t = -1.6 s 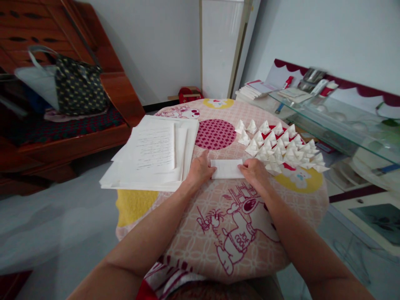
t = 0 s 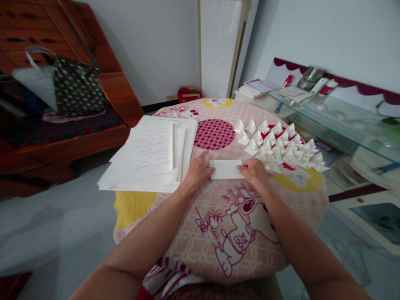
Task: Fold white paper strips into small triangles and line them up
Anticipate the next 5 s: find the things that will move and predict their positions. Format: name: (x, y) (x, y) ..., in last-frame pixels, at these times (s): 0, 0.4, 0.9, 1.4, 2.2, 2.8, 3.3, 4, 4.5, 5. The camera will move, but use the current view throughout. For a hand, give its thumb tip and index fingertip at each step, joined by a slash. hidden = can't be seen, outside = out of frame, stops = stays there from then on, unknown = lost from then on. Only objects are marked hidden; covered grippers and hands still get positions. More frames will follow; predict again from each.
left hand: (211, 169)/(208, 151) (211, 169)/(213, 154) (222, 171)/(228, 171) (225, 175)/(230, 171) (224, 178)/(230, 171) (224, 177)/(229, 169) (225, 177)/(230, 167) (206, 180)/(224, 165) (216, 176)/(220, 171) (218, 166)/(221, 157)
right hand: (239, 167)/(241, 170) (239, 167)/(241, 170) (239, 167)/(242, 168) (240, 167)/(239, 168) (232, 179)/(231, 179) (246, 175)/(245, 176) (232, 177)/(232, 177) (232, 178)/(231, 177) (239, 171)/(243, 166) (237, 165)/(236, 165)

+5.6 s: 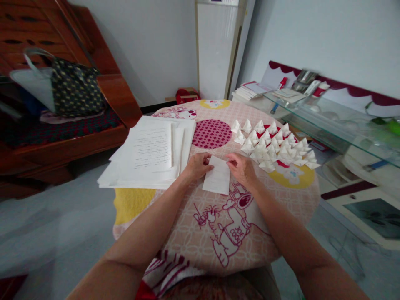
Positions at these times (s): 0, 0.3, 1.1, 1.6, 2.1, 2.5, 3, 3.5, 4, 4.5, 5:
folded white paper: (217, 175) (215, 174) (216, 170) (217, 169) (218, 166) (216, 166) (216, 167) (217, 167) (217, 167) (217, 167) (220, 167)
left hand: (211, 168)/(214, 161) (206, 167)/(208, 156) (207, 161)/(210, 153) (217, 178)/(214, 175) (213, 172)/(212, 174) (210, 165)/(207, 171) (207, 165)/(206, 159) (207, 166)/(206, 158) (207, 166)/(205, 158) (208, 165)/(206, 158) (210, 166)/(219, 166)
right hand: (229, 163)/(224, 160) (219, 188)/(217, 172) (227, 180)/(225, 185) (224, 173)/(222, 176) (224, 171)/(226, 173) (226, 166)/(224, 155) (226, 165)/(222, 166) stops

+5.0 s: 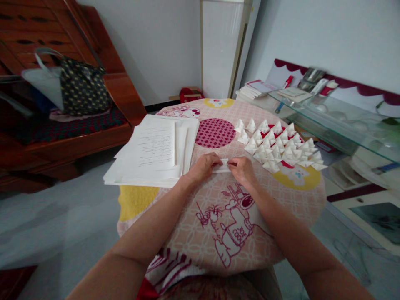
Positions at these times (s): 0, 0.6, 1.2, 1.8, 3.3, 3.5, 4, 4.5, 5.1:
left hand: (213, 165)/(222, 166) (217, 170)/(224, 166) (218, 170)/(224, 166) (217, 170)/(224, 167) (219, 170)/(224, 164) (215, 171)/(223, 164) (206, 172)/(221, 166) (206, 172)/(221, 166) (216, 170)/(223, 155)
right hand: (229, 165)/(225, 166) (232, 166)/(228, 166) (229, 169)/(231, 171) (227, 167)/(232, 171) (227, 171)/(229, 170) (228, 171)/(229, 170) (224, 170)/(228, 171) (234, 171)/(230, 171) (231, 168)/(226, 167)

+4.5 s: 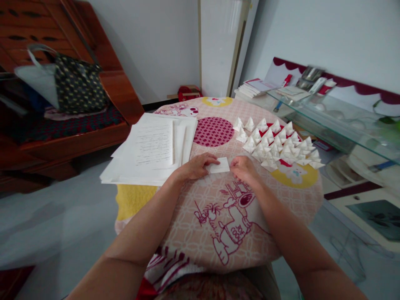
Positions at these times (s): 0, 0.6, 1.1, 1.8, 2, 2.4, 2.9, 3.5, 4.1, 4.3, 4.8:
folded white paper: (219, 166) (220, 164) (223, 167) (227, 165) (226, 168) stops
left hand: (204, 171)/(219, 165) (214, 169)/(221, 154) (217, 164)/(220, 166) (211, 172)/(220, 176) (208, 172)/(217, 179) (210, 176)/(217, 182) (215, 175)/(218, 177) (217, 169)/(215, 172) (218, 167)/(217, 168) stops
right hand: (232, 170)/(229, 170) (230, 167)/(224, 166) (229, 159)/(229, 157) (234, 162)/(235, 161) (234, 170)/(232, 167) (233, 173)/(233, 173) (226, 181)/(227, 180) (228, 182)/(229, 184) stops

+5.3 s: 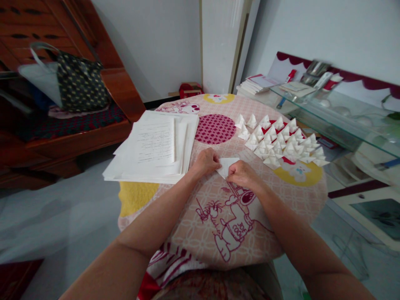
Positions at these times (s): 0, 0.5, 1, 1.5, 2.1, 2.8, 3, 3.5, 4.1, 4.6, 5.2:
left hand: (217, 166)/(218, 166) (217, 165)/(218, 166) (219, 166)/(218, 167) (216, 167)/(219, 159) (207, 162)/(219, 157) (215, 168)/(221, 169) (216, 168)/(222, 170) (216, 168)/(222, 169) (218, 169)/(222, 168) (220, 170)/(223, 171) (219, 172)/(224, 173)
right hand: (230, 179)/(230, 181) (230, 178)/(228, 178) (230, 178)/(220, 169) (230, 178)/(221, 169) (230, 178)/(222, 169) (229, 178)/(222, 174) (229, 178)/(217, 175) (232, 181)/(224, 185) (240, 167)/(236, 162) (241, 170)/(233, 167) (234, 169)/(231, 170)

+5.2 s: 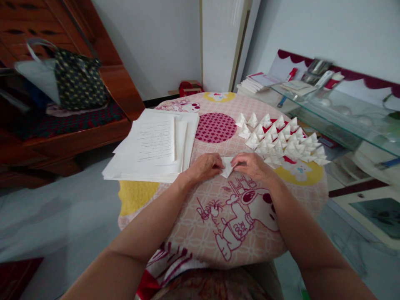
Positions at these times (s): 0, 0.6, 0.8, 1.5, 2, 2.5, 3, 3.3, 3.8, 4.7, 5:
right hand: (235, 168)/(231, 169) (229, 164)/(226, 165) (229, 163)/(227, 164) (229, 163)/(228, 165) (233, 161)/(230, 162) (233, 166)/(229, 168) (232, 172)/(229, 173) (231, 174)/(228, 175) (232, 174)/(229, 175) (242, 161)/(239, 162) (235, 158)/(229, 154)

